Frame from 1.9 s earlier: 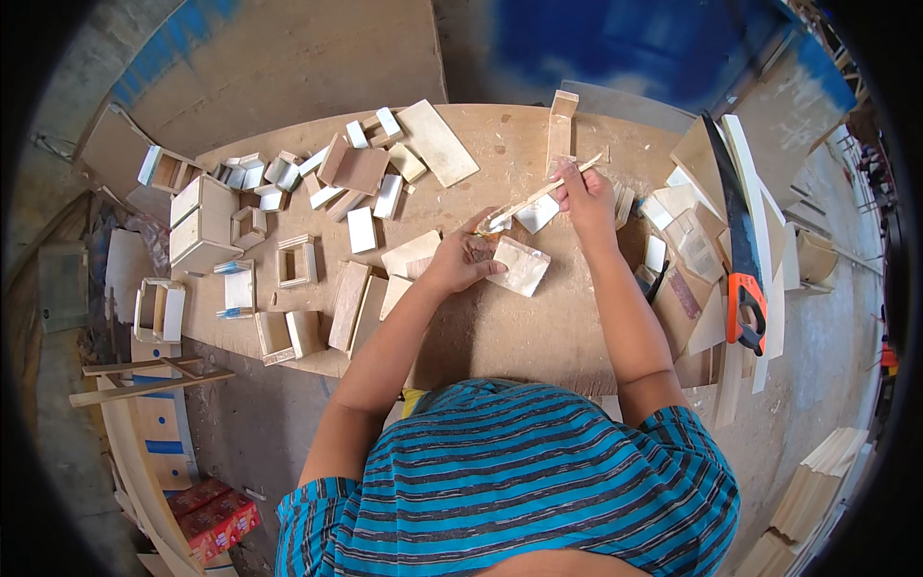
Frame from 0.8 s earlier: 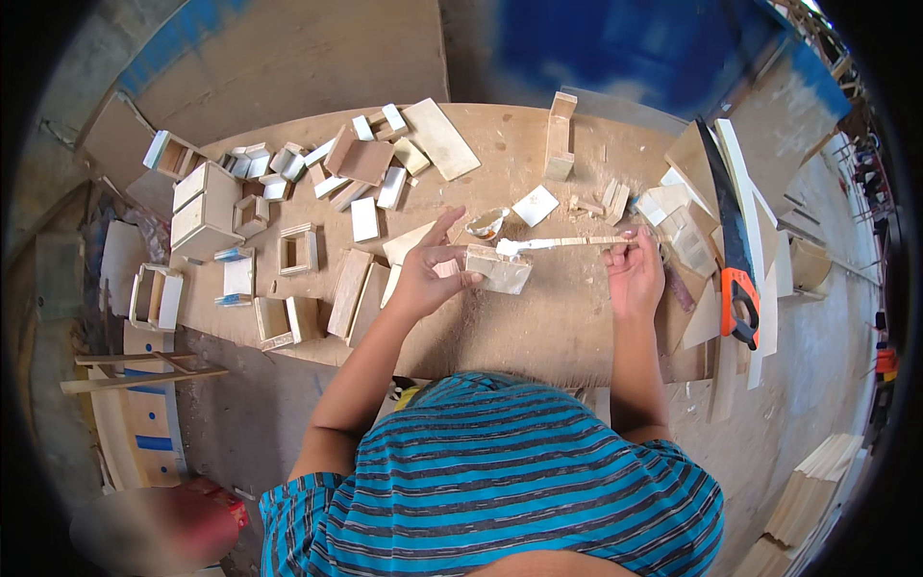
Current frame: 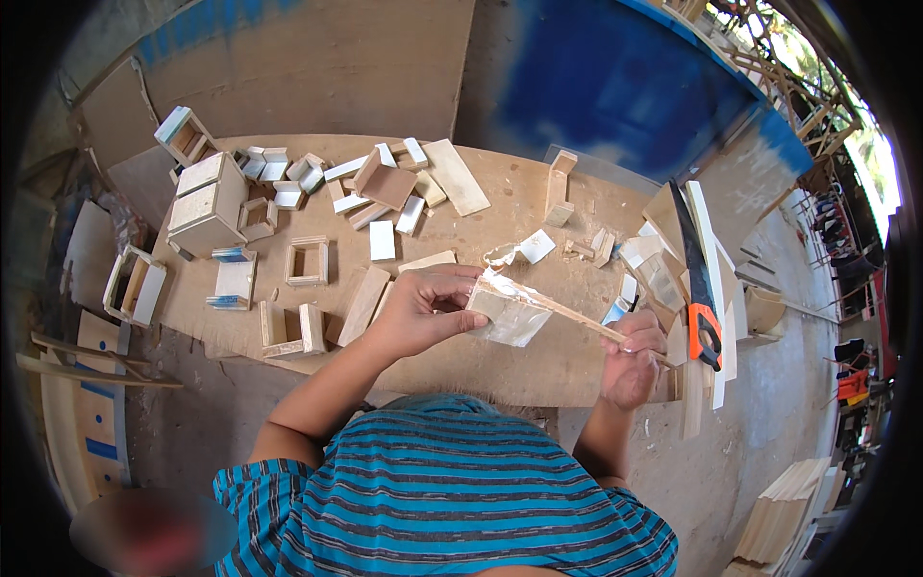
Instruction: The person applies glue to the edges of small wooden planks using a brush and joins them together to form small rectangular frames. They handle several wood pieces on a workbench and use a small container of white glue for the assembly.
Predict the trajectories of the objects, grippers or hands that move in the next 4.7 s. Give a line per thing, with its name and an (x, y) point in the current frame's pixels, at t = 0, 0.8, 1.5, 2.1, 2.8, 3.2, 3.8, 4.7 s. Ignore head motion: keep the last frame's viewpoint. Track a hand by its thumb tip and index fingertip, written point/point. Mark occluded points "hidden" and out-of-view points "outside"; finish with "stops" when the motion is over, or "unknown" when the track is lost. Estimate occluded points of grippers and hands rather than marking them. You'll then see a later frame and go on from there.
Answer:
thin wooden glue stick: (574, 316) (590, 313) (568, 274) (560, 293) (563, 256) (526, 238) (539, 245) (539, 245)
small square wooden panel: (508, 312) (492, 299) (474, 262) (474, 258) (408, 260) (413, 268) (353, 263) (289, 289)
left hand: (481, 322)/(488, 294) (464, 315)/(470, 282) (456, 294)/(438, 278) (459, 290)/(434, 282) (395, 285)/(374, 271) (398, 290)/(392, 268) (355, 304)/(352, 267) (328, 363)/(265, 325)
right hand: (649, 354)/(623, 348) (690, 334)/(667, 340) (650, 302)/(629, 301) (638, 307)/(620, 310) (587, 248)/(574, 254) (529, 237)/(546, 216) (380, 281)/(379, 261) (307, 281)/(305, 265)

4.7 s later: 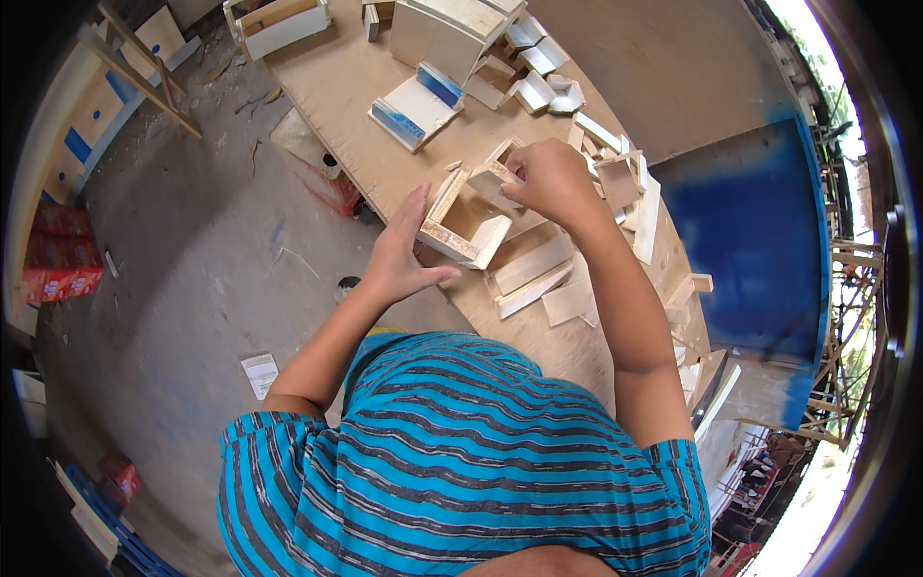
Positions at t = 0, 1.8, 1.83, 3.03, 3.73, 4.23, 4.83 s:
small square wooden panel: (495, 183) (475, 193) (475, 193) (492, 199) (482, 200) stops
left hand: (454, 274)/(423, 184) (444, 212)/(446, 175) (444, 212)/(446, 174) (469, 203)/(479, 147) (449, 278)/(426, 195) (451, 276)/(429, 197) (424, 201)/(424, 161)
right hand: (510, 190)/(518, 175) (484, 200)/(493, 191) (483, 201)/(492, 190) (484, 285)/(517, 176) (469, 277)/(517, 184) (471, 275)/(514, 186) (496, 215)/(501, 185)

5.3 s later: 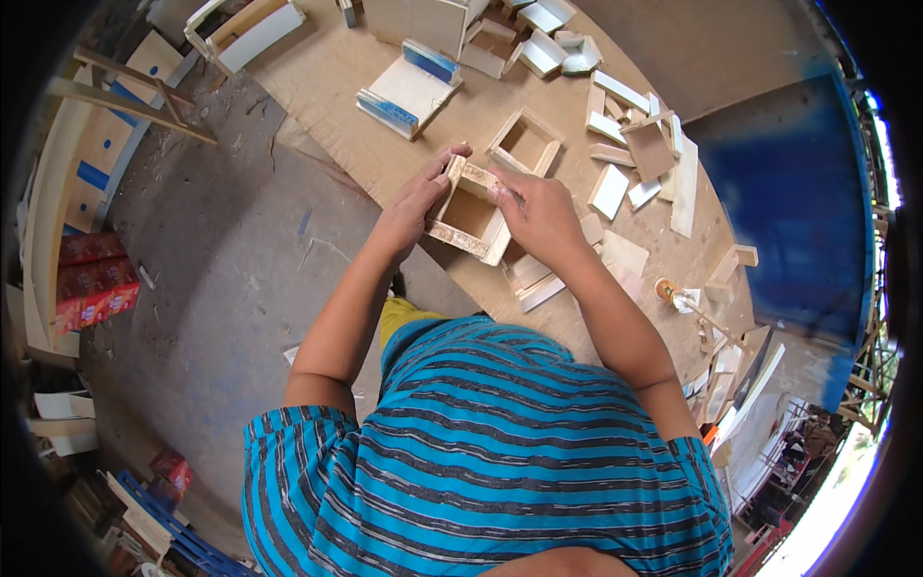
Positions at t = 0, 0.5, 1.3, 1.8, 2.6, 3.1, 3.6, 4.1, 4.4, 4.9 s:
left hand: (447, 178)/(465, 152) (441, 173)/(457, 143) (459, 164)/(473, 167) (452, 161)/(475, 165) (441, 160)/(460, 169) (439, 159)/(458, 169) (439, 158)/(459, 169) (440, 216)/(430, 140) (470, 281)/(408, 177) (458, 271)/(434, 190)
right hand: (495, 192)/(491, 174) (503, 187)/(500, 159) (518, 201)/(503, 182) (492, 207)/(498, 172) (478, 198)/(485, 188) (476, 195)/(484, 189) (475, 195)/(483, 189) (497, 254)/(511, 155) (500, 270)/(516, 159) (525, 250)/(532, 175)

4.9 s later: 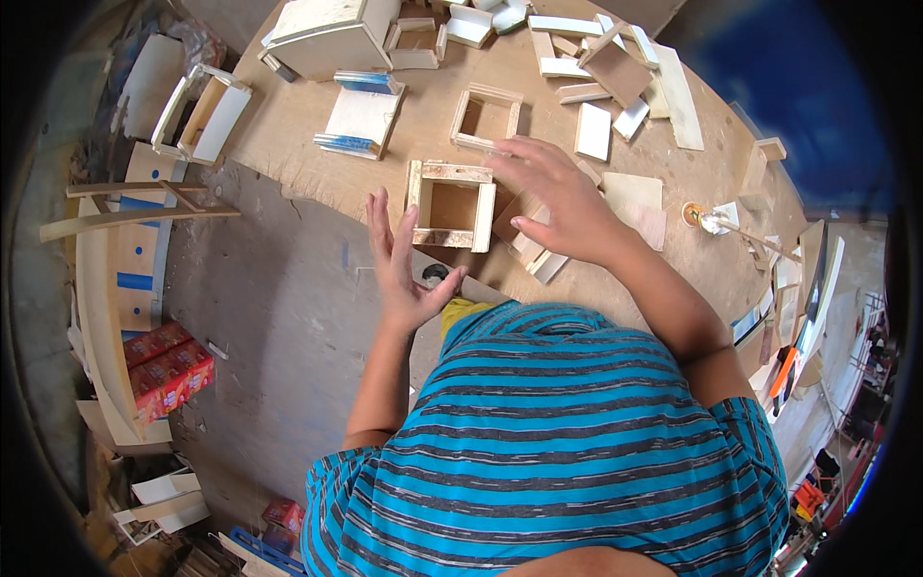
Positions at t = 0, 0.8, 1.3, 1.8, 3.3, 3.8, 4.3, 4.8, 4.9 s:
small square wooden panel: (456, 173) (456, 173) (461, 168) (472, 174) (477, 171) (464, 170) stops
left hand: (465, 265)/(404, 201) (367, 177)/(400, 137) (386, 163)/(409, 128) (426, 173)/(441, 145) (479, 181)/(499, 147) (414, 167)/(441, 145) (426, 168)/(447, 158) stops
right hand: (522, 223)/(489, 150) (532, 152)/(505, 135) (532, 147)/(504, 137) (520, 184)/(500, 178) (481, 201)/(511, 216) (507, 159)/(481, 150) (495, 168)/(475, 164) (482, 198)/(486, 157) (483, 198)/(485, 159)

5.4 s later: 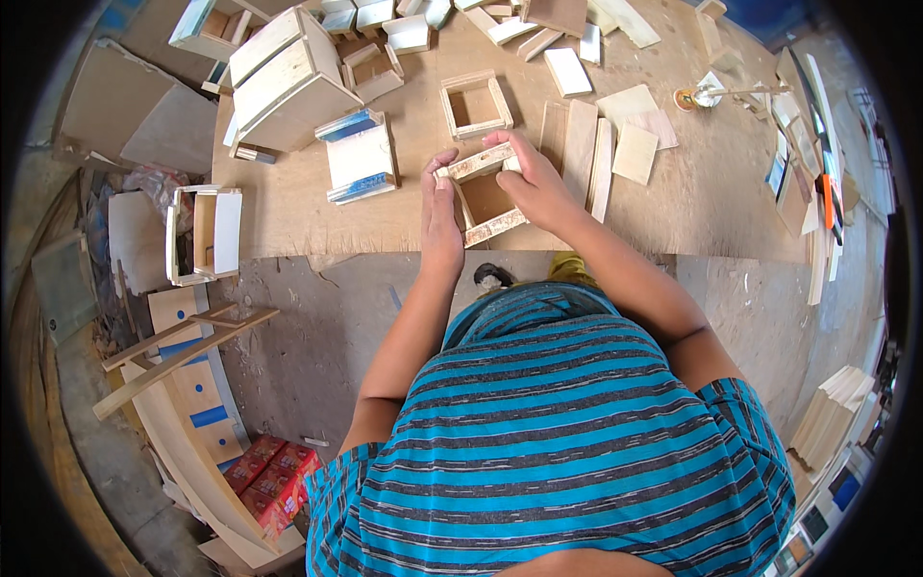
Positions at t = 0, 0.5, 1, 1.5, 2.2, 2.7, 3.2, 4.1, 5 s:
left hand: (440, 177)/(454, 154) (483, 260)/(424, 158) (480, 244)/(444, 166) stops
right hand: (506, 177)/(488, 142) (510, 217)/(503, 109) (536, 226)/(498, 130) (532, 221)/(498, 133) (536, 219)/(498, 138) (538, 228)/(496, 138) (487, 173)/(465, 155) (486, 173)/(455, 148) (498, 128)/(507, 116)

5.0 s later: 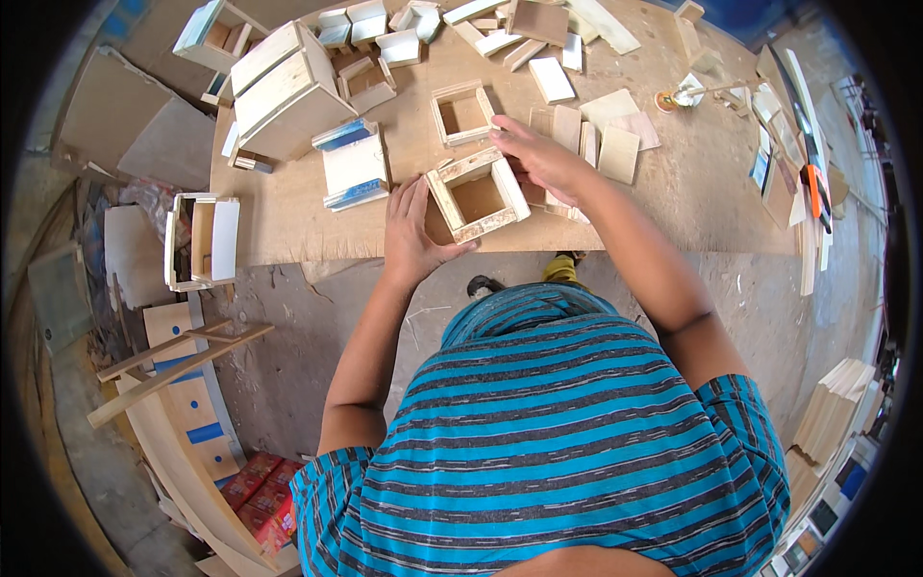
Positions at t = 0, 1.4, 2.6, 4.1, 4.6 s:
left hand: (469, 245)/(429, 174) (483, 169)/(489, 137) (437, 248)/(401, 203) (601, 261)/(596, 255) (674, 223)/(665, 226)
right hand: (486, 134)/(495, 124) (502, 192)/(529, 195) (519, 158)/(517, 145) (664, 192)/(657, 189) (673, 191)/(674, 191)

